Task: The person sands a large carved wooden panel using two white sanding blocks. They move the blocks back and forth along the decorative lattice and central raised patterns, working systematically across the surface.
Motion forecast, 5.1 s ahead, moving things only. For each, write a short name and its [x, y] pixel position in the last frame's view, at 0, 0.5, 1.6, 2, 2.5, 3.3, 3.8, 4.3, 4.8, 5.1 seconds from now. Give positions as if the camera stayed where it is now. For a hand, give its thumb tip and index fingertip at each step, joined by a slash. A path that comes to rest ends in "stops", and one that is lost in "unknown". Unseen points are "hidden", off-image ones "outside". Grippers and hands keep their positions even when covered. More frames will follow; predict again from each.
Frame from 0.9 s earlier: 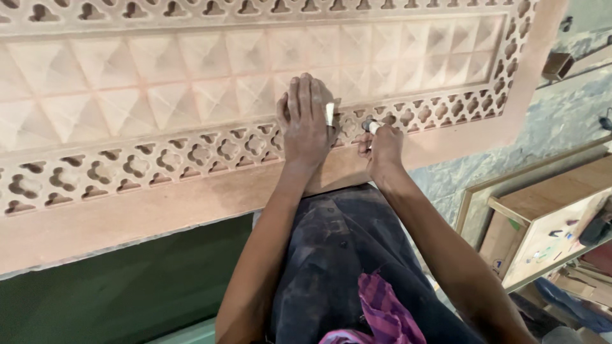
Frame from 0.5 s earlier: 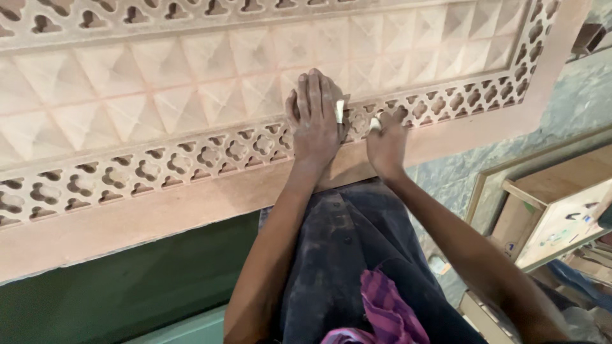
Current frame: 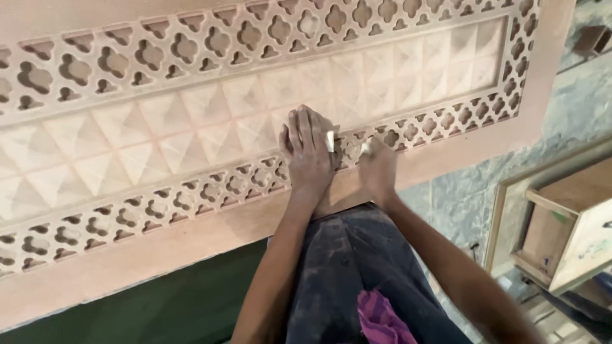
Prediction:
small folded gray sandpaper piece: [368, 142] [378, 131] [352, 94] [369, 108] [399, 139] [390, 94] [384, 64] [382, 60] [381, 57] [380, 55]
left hand: [334, 133]/[309, 107] [327, 129]/[306, 104] [330, 129]/[288, 122] [325, 141]/[306, 133] [403, 143]/[404, 133] [388, 83]/[397, 69] [377, 67]/[398, 51] [369, 68]/[386, 56] [382, 66]/[387, 65] [381, 61]/[385, 57]
right hand: [374, 146]/[372, 146] [393, 144]/[379, 133] [359, 96]/[356, 101] [385, 107]/[368, 109] [414, 139]/[400, 122] [453, 80]/[460, 79] [452, 74]/[462, 70] [453, 77]/[463, 71] [457, 73]/[466, 73] [457, 72]/[468, 71]

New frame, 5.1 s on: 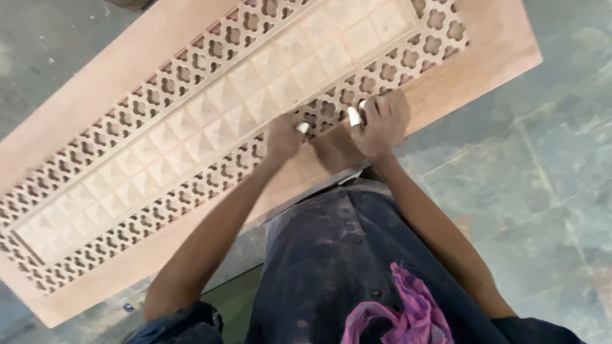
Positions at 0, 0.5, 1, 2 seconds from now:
left hand: [304, 130]/[310, 123] [308, 134]/[310, 126] [310, 134]/[312, 129] [320, 135]/[323, 127]

